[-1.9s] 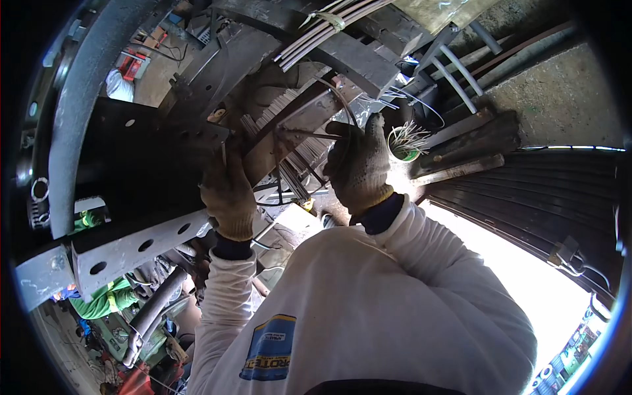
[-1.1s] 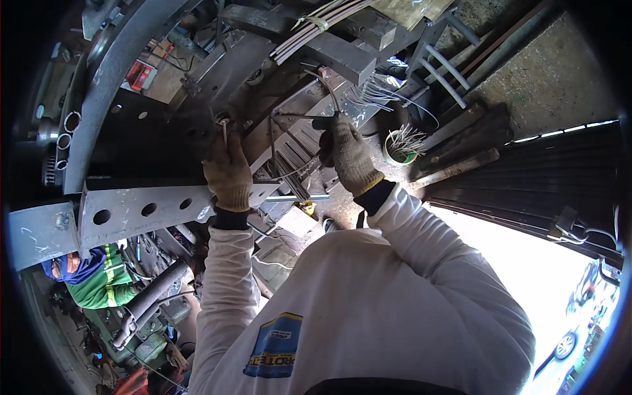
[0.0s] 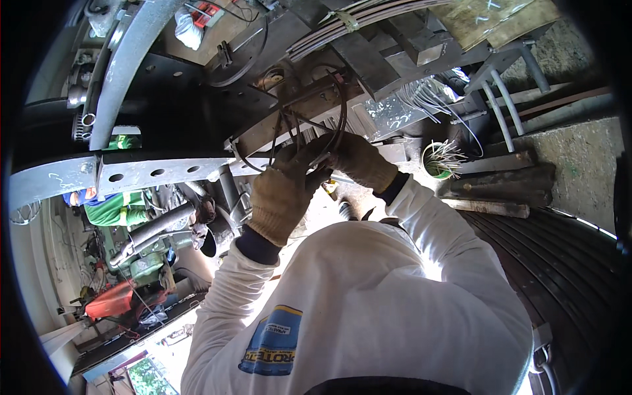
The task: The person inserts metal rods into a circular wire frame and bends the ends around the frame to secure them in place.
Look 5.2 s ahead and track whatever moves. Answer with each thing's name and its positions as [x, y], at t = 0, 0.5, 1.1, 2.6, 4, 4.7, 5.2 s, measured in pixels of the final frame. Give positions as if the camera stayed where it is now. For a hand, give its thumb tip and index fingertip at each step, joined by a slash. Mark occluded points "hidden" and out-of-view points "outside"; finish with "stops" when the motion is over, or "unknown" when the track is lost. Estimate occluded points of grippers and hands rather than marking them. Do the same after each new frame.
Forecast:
small handful of curved metal rods: [297, 146] [309, 142] [265, 165] [216, 168] [242, 124] stops
thin metal rod: hidden hidden [288, 163] [402, 151] [373, 131] [353, 130] [364, 104]
left hand: [328, 172]/[317, 144] [330, 178]/[323, 150] [282, 162]/[300, 155] [204, 168]/[217, 145] [247, 121]/[243, 118] stops
right hand: [324, 161]/[312, 149] [318, 160]/[314, 151] [303, 204]/[319, 204] [410, 201]/[397, 190] [384, 166]/[377, 154] [341, 142]/[331, 139] [362, 147]/[357, 122]

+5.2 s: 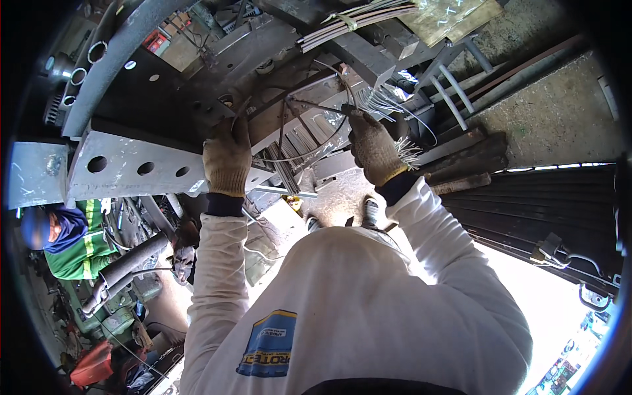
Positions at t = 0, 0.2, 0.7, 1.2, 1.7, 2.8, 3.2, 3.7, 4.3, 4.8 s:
small handful of curved metal rods: [235, 120] [235, 120] [233, 123] [299, 152] [324, 157] [235, 117] [222, 111] [229, 110] stops
thin metal rod: [351, 97] [349, 94] [347, 99] [349, 114] [369, 112] hidden hidden hidden hidden hidden
left hand: [244, 116]/[236, 117] [242, 118]/[237, 121] [241, 121]/[236, 118] [310, 162]/[307, 152] [339, 177]/[334, 166] [251, 126]/[250, 127] [230, 118]/[227, 114] [236, 120]/[225, 114] [239, 122]/[228, 112] [236, 125]/[232, 116]
right hand: [352, 136]/[344, 115] [347, 113]/[339, 108] [346, 108]/[334, 112] [340, 132]/[335, 132] [360, 129]/[344, 124] [375, 134]/[366, 120] [369, 125]/[360, 106] [365, 113]/[356, 115] [364, 116]/[353, 120] [372, 112]/[348, 115]

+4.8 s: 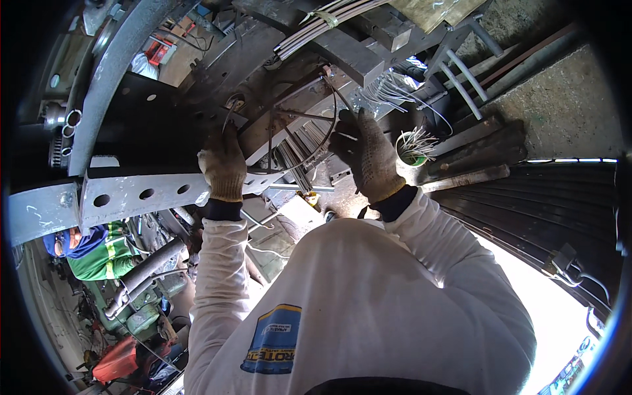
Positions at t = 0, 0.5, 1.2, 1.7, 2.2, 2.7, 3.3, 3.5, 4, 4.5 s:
small handful of curved metal rods: [226, 121] [229, 124] [230, 119] [231, 120] [226, 117] [302, 147] [352, 201] [349, 203] hidden hidden
thin metal rod: [353, 113] [343, 114] [343, 101] [343, 107] [338, 101] [331, 165] hidden hidden hidden hidden
left hand: [233, 136]/[228, 127] [235, 134]/[230, 127] [232, 138]/[233, 126] [236, 140]/[233, 126] [227, 138]/[227, 125] [318, 174]/[308, 164] [355, 197]/[358, 200] [355, 208]/[356, 212] [357, 228]/[357, 234] [353, 229]/[352, 234]
right hand: [365, 113]/[342, 117] [344, 121]/[322, 125] [348, 104]/[330, 112] [359, 100]/[324, 110] [347, 103]/[333, 108] [336, 190]/[336, 171] [380, 213]/[380, 207] [401, 199]/[402, 199] [431, 151]/[439, 149] [432, 149]/[436, 150]

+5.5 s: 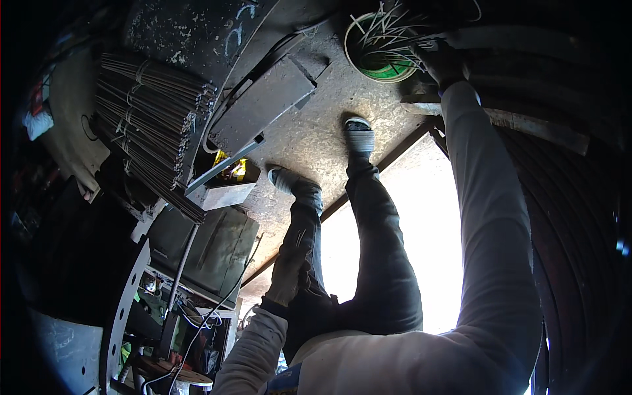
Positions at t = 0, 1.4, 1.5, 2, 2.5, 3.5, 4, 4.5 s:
small handful of curved metal rods: hidden [300, 243] [300, 243] [327, 251] [330, 362] hidden hidden hidden
bunch of straight metal rods: [397, 53] [434, 71] [446, 83] [364, 184] [341, 318] hidden outside [146, 386]
left hand: [305, 248]/[304, 254] [308, 248]/[309, 246] [307, 247]/[309, 249] [330, 229]/[346, 204] [346, 347]/[362, 314] unknown
right hand: [411, 49]/[431, 36] [469, 91]/[472, 87] [483, 108]/[484, 102] [422, 273]/[416, 266] [392, 339]/[373, 318] outside/[349, 387] outside/[280, 383] [381, 319]/[362, 281]

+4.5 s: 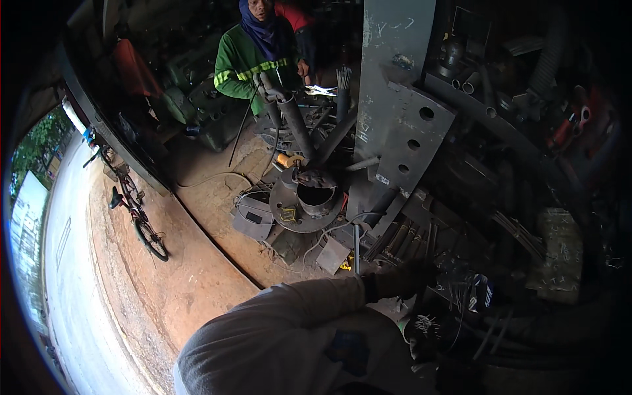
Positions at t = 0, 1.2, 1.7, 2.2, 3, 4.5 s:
small handful of curved metal rods: hidden [365, 287] [354, 304] [354, 304] [341, 266] [400, 228]
bunch of straight metal rods: [428, 267] [388, 262] [358, 278] [362, 277] [346, 250] [396, 232]
left hand: [431, 280]/[437, 275] [380, 266]/[391, 263] [365, 274]/[372, 272] [364, 269]/[372, 271] [355, 250]/[359, 250] [405, 241]/[403, 244]
right hand: [420, 332]/[421, 326] [386, 318]/[375, 317] [388, 306]/[367, 318] [394, 300]/[374, 311] [444, 312]/[451, 298] [453, 309]/[453, 301]

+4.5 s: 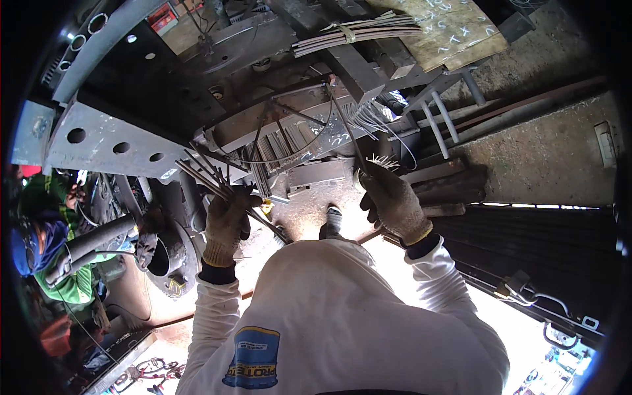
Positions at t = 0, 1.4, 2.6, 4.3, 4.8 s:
small handful of curved metal rods: [226, 190] [224, 188] [237, 181] [239, 174] [257, 171]
bunch of straight metal rods: [229, 197] [224, 204] [236, 191] [239, 187] [246, 191]
thin metal rod: [353, 138] [329, 140] [331, 108] [331, 97] [322, 126]
left hand: [244, 193]/[248, 193] [240, 199]/[246, 202] [256, 190]/[261, 191] [260, 188]/[265, 188] [278, 189]/[276, 187]
right hand: [368, 185]/[361, 171] [321, 159]/[317, 146] [325, 139]/[317, 124] [333, 115]/[314, 116] [315, 141]/[307, 132]

